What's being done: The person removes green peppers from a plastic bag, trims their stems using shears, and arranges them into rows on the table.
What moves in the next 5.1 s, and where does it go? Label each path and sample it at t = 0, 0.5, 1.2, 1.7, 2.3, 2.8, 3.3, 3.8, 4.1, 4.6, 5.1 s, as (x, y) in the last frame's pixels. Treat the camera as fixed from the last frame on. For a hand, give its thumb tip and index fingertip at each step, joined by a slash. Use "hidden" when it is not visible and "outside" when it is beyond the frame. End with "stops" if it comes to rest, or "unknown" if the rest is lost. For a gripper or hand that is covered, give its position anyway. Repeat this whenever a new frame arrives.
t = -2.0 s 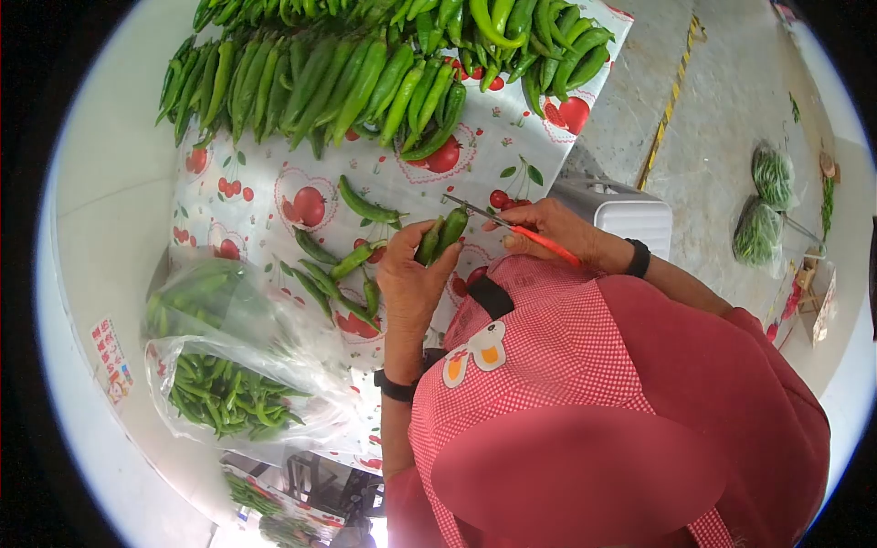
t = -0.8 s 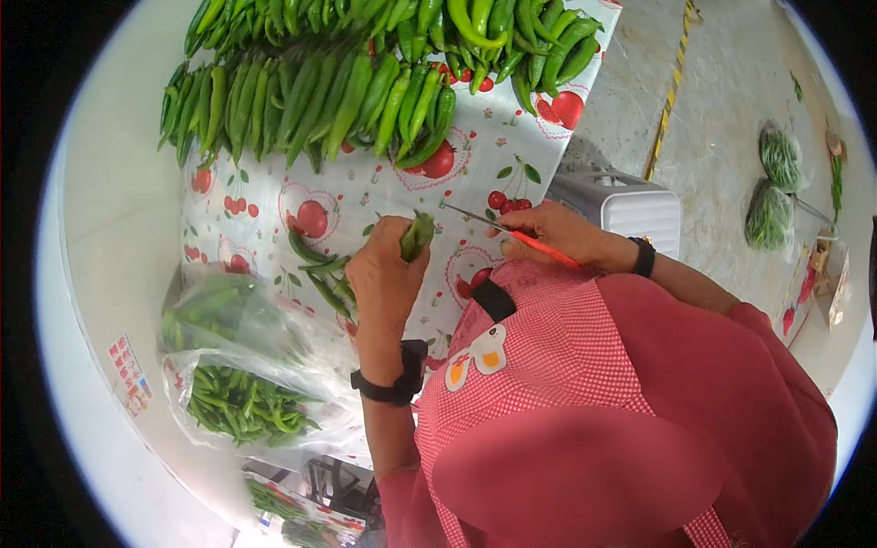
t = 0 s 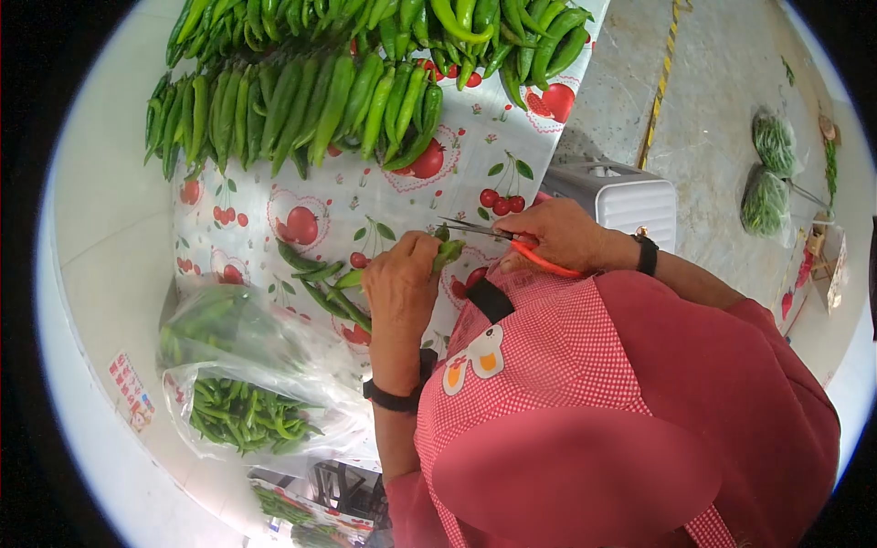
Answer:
orange-handled shears: (515, 238) (515, 237) (524, 231) (498, 260) (494, 185) stops
pair of green peppers: (447, 252) (453, 251) (463, 251) (356, 239) (240, 91) (203, 95) (227, 94) (219, 108) hidden hidden hidden
curved green pepper: (438, 237) (446, 235) (456, 239) (347, 250) (230, 99) (186, 115) hidden hidden hidden hidden hidden
left hand: (432, 266)/(432, 246) (433, 262)/(435, 243) (441, 266)/(439, 250) (375, 243)/(350, 236) (248, 98)/(227, 92) (216, 100)/(200, 93) (244, 100)/(231, 84) (203, 113)/(203, 101) (216, 97)/(207, 84) (222, 117)/(219, 99) (263, 260)/(258, 257)
right hand: (506, 271)/(499, 232) (504, 265)/(506, 234) (513, 255)/(508, 225) (503, 249)/(484, 235) (491, 198)/(484, 171) stops

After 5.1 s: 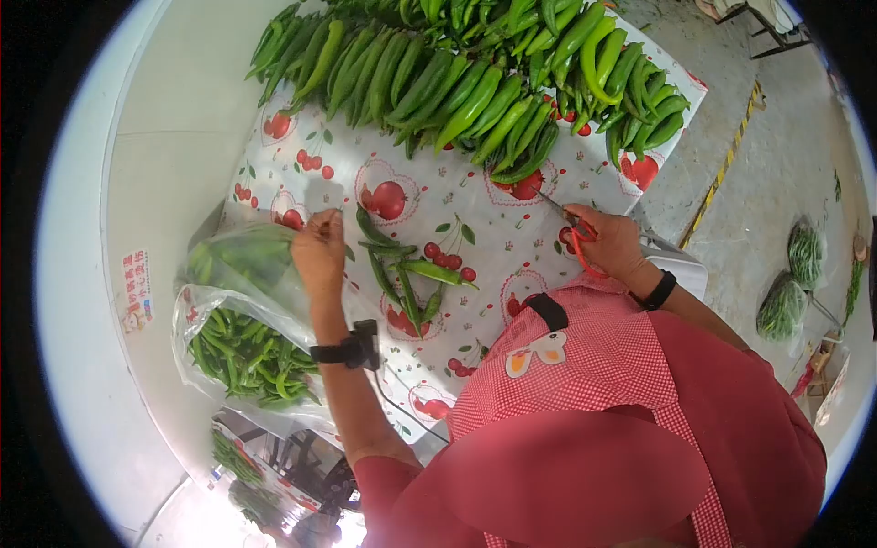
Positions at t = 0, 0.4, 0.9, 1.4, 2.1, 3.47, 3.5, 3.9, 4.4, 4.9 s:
orange-handled shears: (573, 222) (579, 230) (558, 259) (565, 266) (569, 256) (563, 267) (563, 267) (558, 268) (563, 276) (568, 261)
dark green pepper: (373, 229) (407, 213) (489, 247) (508, 260) (404, 256) (464, 265) (464, 266) (480, 267) (450, 294) (447, 295)
slender green pepper: (388, 249) (388, 249) (388, 249) (388, 249) (401, 258) (469, 254) (469, 254) (484, 257) (453, 290) (453, 290)
light green pepper: (433, 271) (433, 271) (433, 271) (433, 271) (433, 271) (476, 257) (477, 257) (492, 260) (458, 290) (462, 295)
short green pepper: (433, 304) (433, 304) (433, 304) (433, 304) (433, 304) (433, 304) (433, 304) (433, 304) (433, 304) (467, 334)
left hand: (339, 217)/(333, 212) (419, 219)/(402, 205) (498, 250)/(482, 236) (519, 266)/(502, 250) (396, 259)/(403, 241) (481, 271)/(464, 259) (483, 271)/(466, 259) (500, 272)/(481, 260) (471, 294)/(457, 279) (465, 340)/(460, 323)
right hand: (566, 237)/(568, 209) (566, 245)/(570, 215) (543, 277)/(533, 251) (552, 278)/(557, 271) (560, 271)/(563, 262) (552, 289)/(543, 264) (552, 289)/(543, 265) (546, 286)/(542, 266) (554, 296)/(554, 281) (556, 280)/(565, 263)

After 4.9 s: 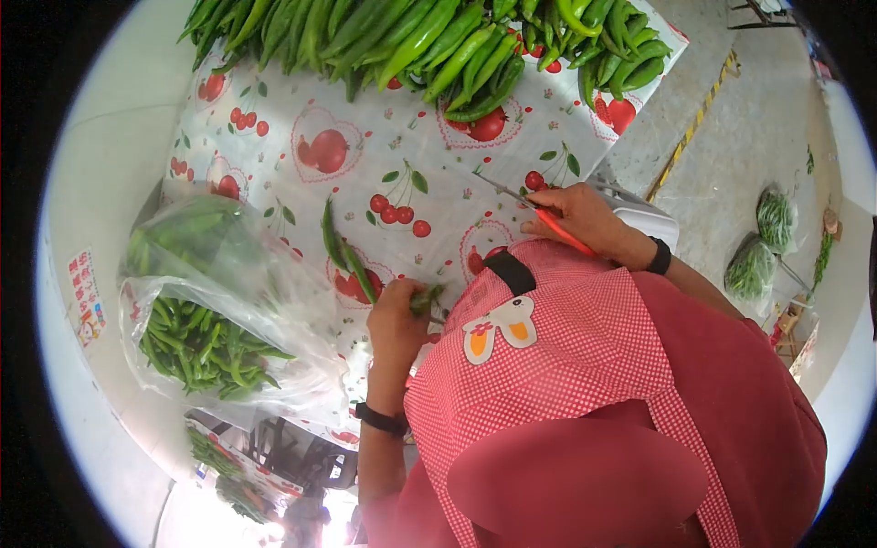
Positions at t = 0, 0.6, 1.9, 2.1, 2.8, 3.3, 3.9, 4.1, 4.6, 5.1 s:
orange-handled shears: (537, 210) (525, 231) (537, 148) (518, 195) (537, 157) (518, 171) (503, 173) stops
dark green pepper: (397, 254) (392, 256) (380, 260) (386, 264) (405, 242) (306, 199) outside outside outside outside
slender green pepper: (406, 248) (407, 249) (392, 258) (397, 260) (415, 241) (313, 188) hidden hidden hidden hidden
light green pepper: (418, 251) (425, 257) (425, 286) (422, 271) (434, 250) (318, 176) hidden hidden hidden hidden
short green pepper: (425, 297) (438, 230) (410, 233) (411, 245) (430, 231) (332, 173) hidden hidden hidden hidden
left hand: (424, 304)/(416, 285) (441, 252)/(420, 232) (412, 246)/(397, 237) (416, 254)/(396, 244) (430, 250)/(390, 236) (332, 194)/(293, 184) outside (284, 4)/outside (279, 9)/outside outside
right hand: (525, 231)/(534, 212) (515, 257)/(502, 221) (545, 155)/(532, 130) (529, 199)/(506, 183) (542, 164)/(527, 146) (529, 176)/(508, 159) (519, 179)/(500, 160) stops

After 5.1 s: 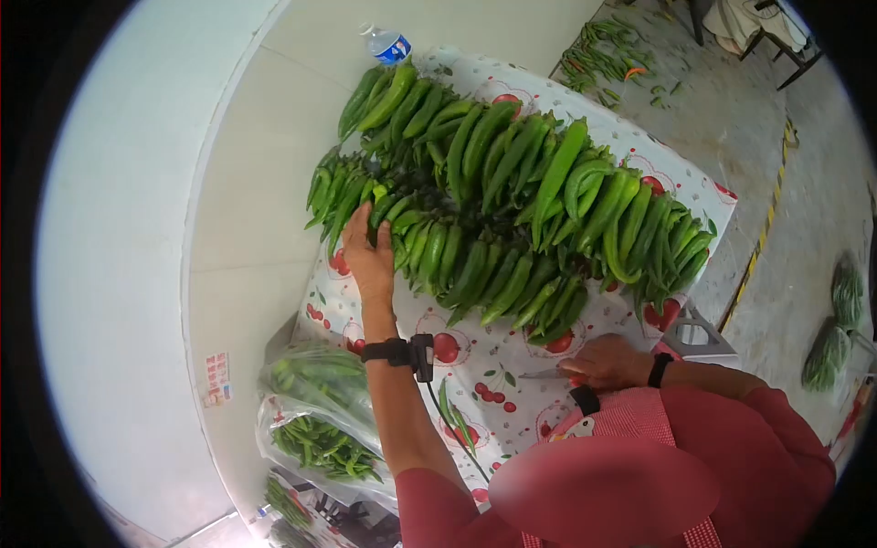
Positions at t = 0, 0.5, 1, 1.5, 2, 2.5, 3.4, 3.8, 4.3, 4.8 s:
orange-handled shears: (565, 374) (567, 374) (567, 371) (569, 371) (570, 369) (573, 381) (580, 404) stops
thin green pepper: (444, 401) (444, 401) (444, 401) (432, 393) (450, 429) (450, 419) (511, 413) (521, 417) stops
long thin green pepper: (462, 426) (462, 426) (462, 426) (462, 426) (461, 425) (461, 425) (520, 409) (529, 412) (531, 417) (533, 419)
left hand: (382, 225)/(372, 206) (362, 253)/(359, 233) (426, 406)/(419, 399) (440, 400)/(435, 400) (449, 435)/(448, 423) (465, 423)/(451, 423) (520, 417)/(514, 407) (529, 420)/(527, 410) (530, 419)/(532, 406) (529, 419)/(534, 413)

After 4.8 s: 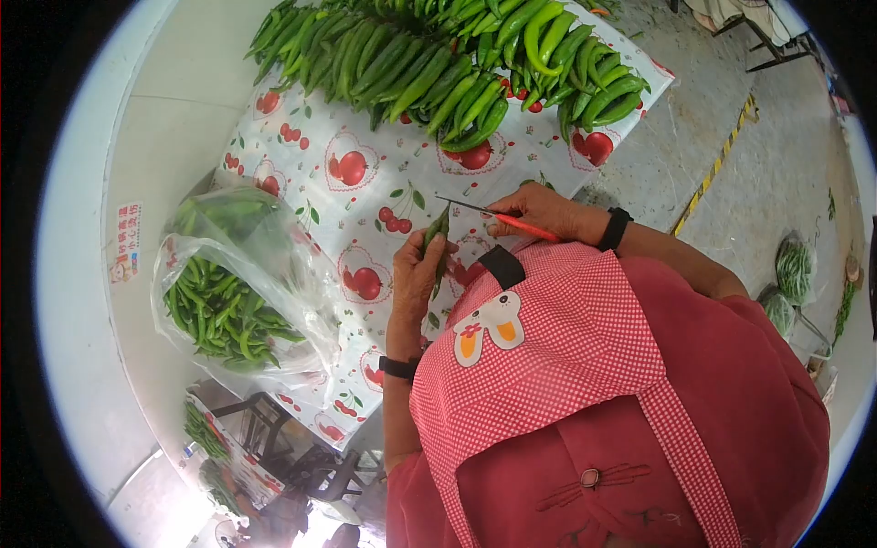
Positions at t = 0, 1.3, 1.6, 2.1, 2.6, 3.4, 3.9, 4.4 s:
orange-handled shears: (502, 216) (496, 230) (495, 235) (489, 217) (486, 202) (520, 194) stops
thin green pepper: (432, 233) (441, 244) (439, 250) (379, 264) (363, 221) (355, 34) hidden hidden
long thin green pepper: (443, 234) (452, 247) (449, 247) (388, 263) (372, 221) (371, 42) (383, 51) hidden
left hand: (439, 236)/(445, 236) (455, 244)/(459, 245) (459, 256)/(448, 257) (406, 264)/(395, 258) (388, 224)/(377, 225) (375, 52)/(345, 34) (386, 59)/(370, 49) (355, 138)/(330, 126)
right hand: (492, 235)/(490, 221) (480, 244)/(499, 239) (486, 249)/(502, 239) (499, 224)/(475, 199) (493, 210)/(475, 188) (527, 206)/(516, 184) stops

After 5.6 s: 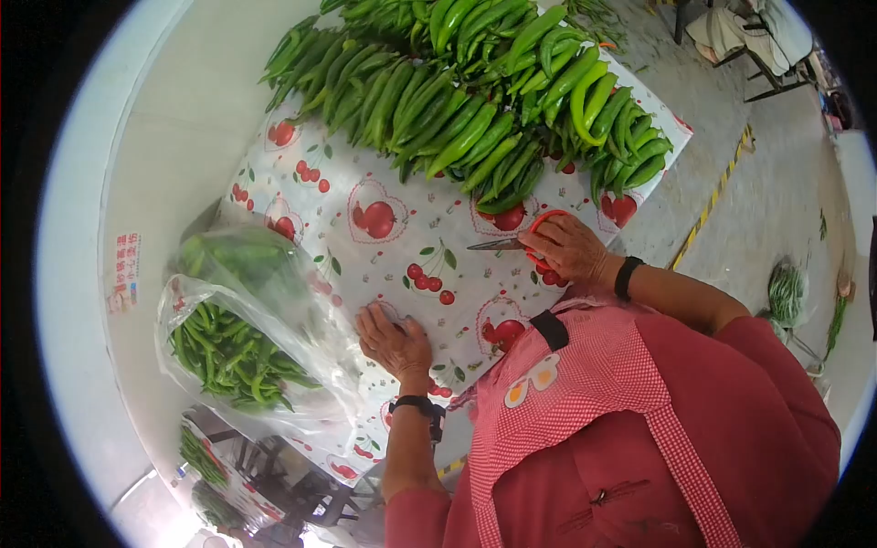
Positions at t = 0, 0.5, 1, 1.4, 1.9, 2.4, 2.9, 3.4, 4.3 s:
orange-handled shears: (523, 242) (520, 244) (520, 242) (520, 242) (521, 240) (545, 253) (525, 291) (565, 302) (518, 257)
right hand: (540, 254)/(521, 237) (541, 257)/(518, 243) (543, 257)/(524, 243) (543, 261)/(521, 240) (543, 255)/(521, 239) (568, 273)/(547, 255) (548, 297)/(526, 292) (576, 296)/(563, 285) (543, 279)/(522, 260)

